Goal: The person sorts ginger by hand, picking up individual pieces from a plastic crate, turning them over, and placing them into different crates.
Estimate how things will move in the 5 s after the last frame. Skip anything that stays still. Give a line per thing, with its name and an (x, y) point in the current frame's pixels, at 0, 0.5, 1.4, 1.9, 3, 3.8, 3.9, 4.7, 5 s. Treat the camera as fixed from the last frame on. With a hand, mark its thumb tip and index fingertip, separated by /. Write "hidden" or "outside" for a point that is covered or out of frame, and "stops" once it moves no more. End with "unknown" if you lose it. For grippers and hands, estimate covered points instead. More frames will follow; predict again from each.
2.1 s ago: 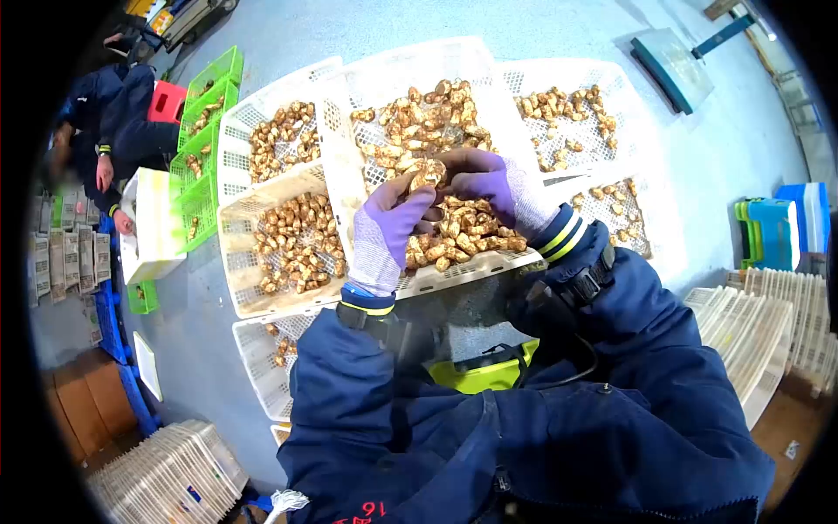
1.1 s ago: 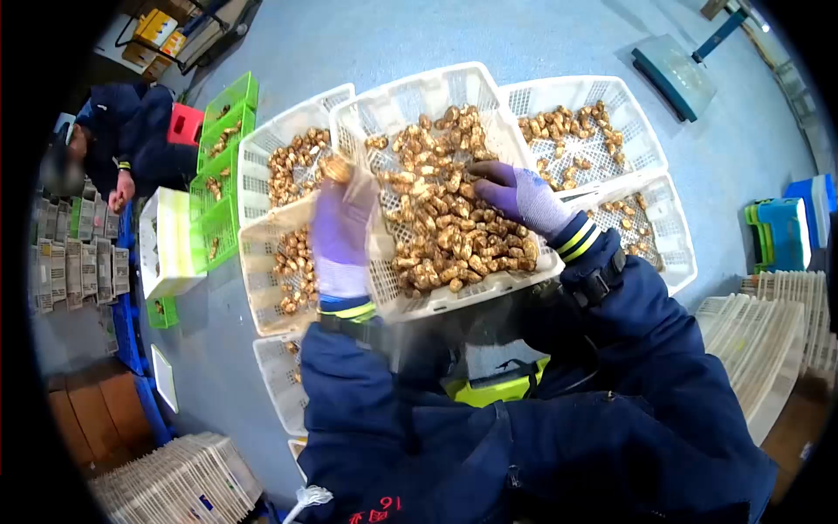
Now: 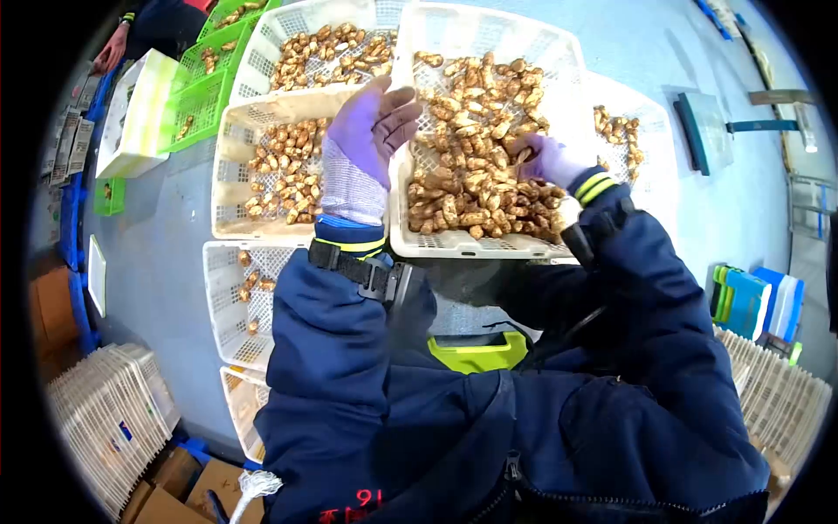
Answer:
round-ended ginger piece: (524, 155) (555, 158) (547, 151) (543, 154) hidden hidden hidden hidden hidden
plump brown ginger piece: hidden hidden hidden hidden hidden hidden hidden (541, 137) (522, 134)
left hand: (383, 92)/(397, 85) (549, 163)/(549, 152) (545, 167)/(523, 140) (537, 169)/(536, 137) (397, 73)/(410, 66) (361, 82)/(378, 74) (362, 86)/(379, 78) (538, 138)/(537, 115) (534, 145)/(522, 114)
right hand: (522, 175)/(513, 150) (565, 177)/(554, 112) (572, 168)/(563, 132) (561, 165)/(549, 131) (566, 164)/(554, 150) (453, 184)/(449, 175) (472, 164)/(469, 158) (548, 162)/(535, 169) (530, 168)/(512, 168)

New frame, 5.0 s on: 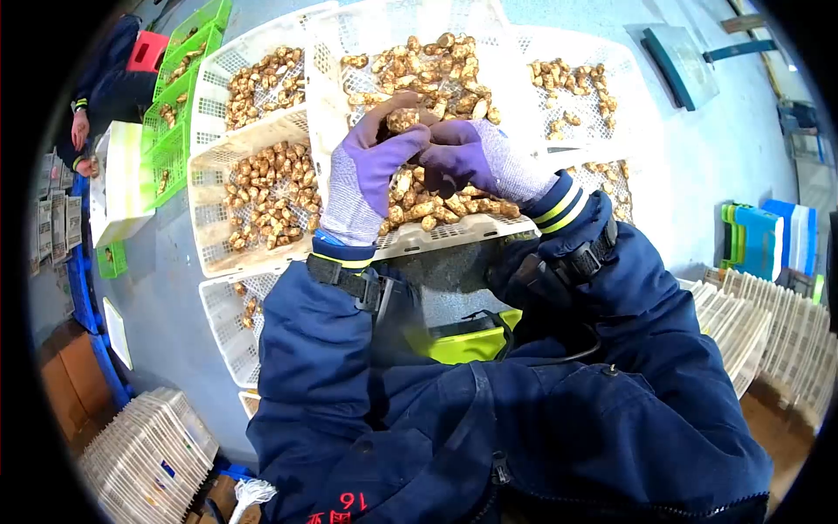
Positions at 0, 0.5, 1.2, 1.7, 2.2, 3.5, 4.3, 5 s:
plump brown ginger piece: (403, 119) (258, 142) (256, 145) (365, 149) (365, 150) (158, 281) (357, 124) (362, 133)
pale elongated ginger piece: hidden hidden hidden (403, 141) (386, 109) hidden hidden hidden
long tan ginger piece: hidden hidden hidden hidden hidden (468, 97) (427, 102) (396, 122)
left hand: (414, 128)/(404, 97) (289, 137)/(281, 113) (286, 136)/(289, 119) (380, 143)/(400, 124) (364, 101)/(401, 96) (199, 272)/(190, 241) (407, 119)/(396, 85) (397, 132)/(397, 102)
right hand: (421, 152)/(413, 156) (411, 196)/(394, 186) (398, 180)/(393, 175) (442, 144)/(401, 111) (471, 84)/(444, 61) (482, 110)/(435, 80) (451, 117)/(442, 128) (475, 93)/(467, 102)

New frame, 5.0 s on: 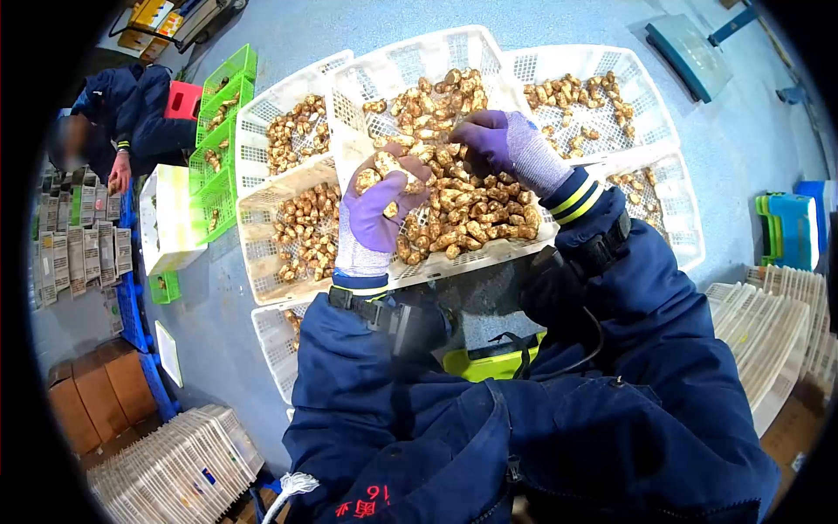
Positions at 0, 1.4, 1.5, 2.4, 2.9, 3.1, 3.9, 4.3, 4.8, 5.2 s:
plump brown ginger piece: (368, 182) (401, 206) (424, 217) (388, 205) hidden hidden hidden hidden hidden hidden
long tan ginger piece: (394, 170) (408, 186) (414, 187) (404, 191) hidden hidden hidden hidden hidden hidden
left hand: (394, 179)/(394, 152) (385, 172)/(411, 161) (426, 186)/(436, 172) (350, 179)/(403, 168) (279, 160)/(335, 137) (375, 161)/(405, 159) (385, 180)/(407, 176) (375, 180)/(394, 178) (374, 178)/(393, 177) (385, 172)/(405, 166)
right hand: (459, 133)/(457, 141) (450, 150)/(442, 138) (456, 147)/(446, 135) (445, 156)/(440, 148) (476, 141)/(473, 135) (486, 143)/(481, 136) (444, 205)/(434, 202) (444, 139)/(453, 129) (440, 135)/(450, 130) (422, 122)/(421, 122)

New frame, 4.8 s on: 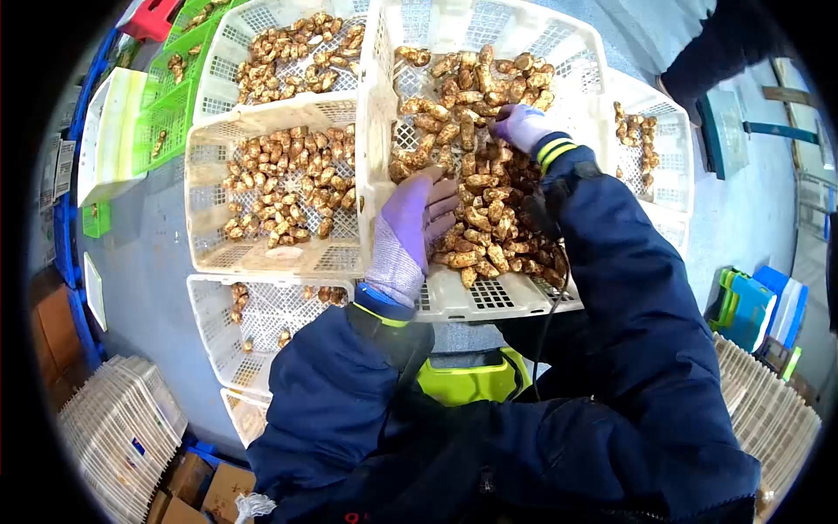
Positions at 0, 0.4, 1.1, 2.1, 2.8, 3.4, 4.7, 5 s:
curved tan ginger piece: hidden (451, 225) (430, 217) (447, 235) (432, 221) hidden hidden hidden
oblong tan ginger piece: hidden hidden hidden (465, 208) (435, 201) hidden hidden hidden
thick mottled ginger piece: hidden hidden hidden hidden hidden (530, 87) (428, 153) (429, 144)
left hand: (421, 177)/(435, 174) (454, 184)/(468, 174) (425, 184)/(437, 167) (472, 206)/(479, 185) (416, 163)/(437, 168) (281, 93)/(346, 78) (419, 127)/(434, 124) (431, 139)/(432, 121)
right hand: (493, 128)/(502, 123) (507, 119)/(497, 114) (487, 126)/(497, 118) (529, 93)/(516, 82) (436, 123)/(449, 119) (536, 99)/(529, 86) (436, 86)/(415, 67) (433, 80)/(427, 66)

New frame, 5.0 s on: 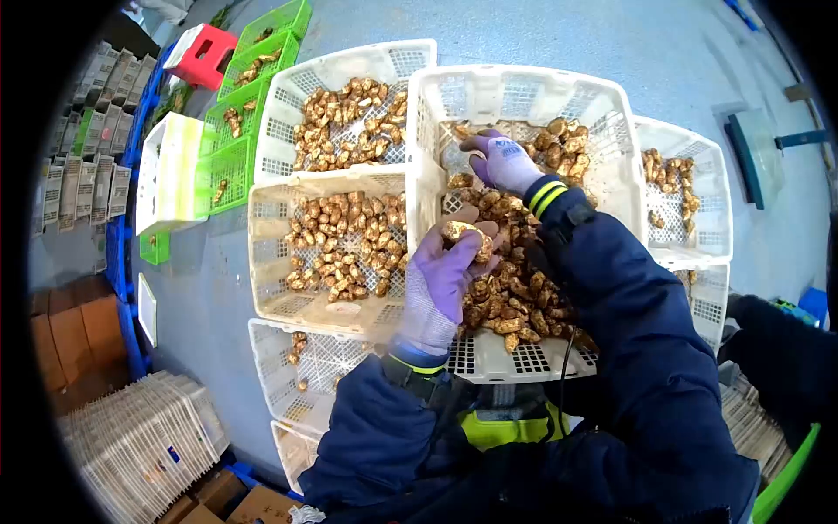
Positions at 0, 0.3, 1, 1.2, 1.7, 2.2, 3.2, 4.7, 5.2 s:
thick mottled ginger piece: (467, 237) (494, 265) hidden hidden hidden hidden hidden hidden hidden
brown bulb-headed ginger piece: hidden hidden hidden hidden (608, 311) (614, 315) (583, 332) (440, 300) (470, 285)
left hand: (469, 236)/(470, 213) (488, 249)/(493, 233) (572, 308)/(570, 291) (577, 318)/(574, 277) (581, 321)/(590, 289) (597, 331)/(593, 313) (581, 345)/(587, 324) (433, 256)/(459, 256) (470, 256)/(485, 248)
right hand: (473, 160)/(468, 145) (560, 212)/(549, 189) (603, 356)/(602, 338) (633, 314)/(622, 282) (641, 316)/(623, 283) (642, 315)/(623, 273) (615, 313)/(595, 295) (561, 152)/(570, 128) (543, 244)/(524, 231)

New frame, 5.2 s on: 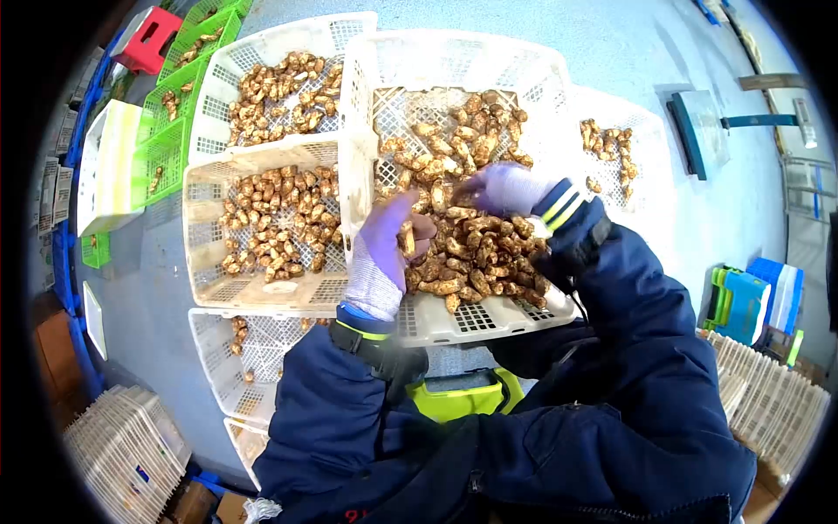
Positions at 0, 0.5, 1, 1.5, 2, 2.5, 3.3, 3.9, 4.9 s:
brown bulb-headed ginger piece: (406, 237) (421, 228) (422, 228) (423, 228) (399, 238) (483, 290) (495, 295) (456, 298) (352, 256)
left hand: (405, 206)/(420, 200) (421, 202)/(419, 192) (394, 193)/(397, 185) (415, 205)/(421, 196) (396, 192)/(402, 181) (497, 257)/(505, 231) (531, 252)/(520, 238) (445, 243)/(480, 245) (340, 251)/(335, 203)
right hand: (479, 198)/(459, 188) (476, 142)/(469, 121) (454, 141)/(464, 129) (466, 131)/(463, 111) (454, 127)/(451, 127) (558, 267)/(533, 257) (558, 271)/(545, 231) (547, 281)/(525, 230) (601, 206)/(581, 173)

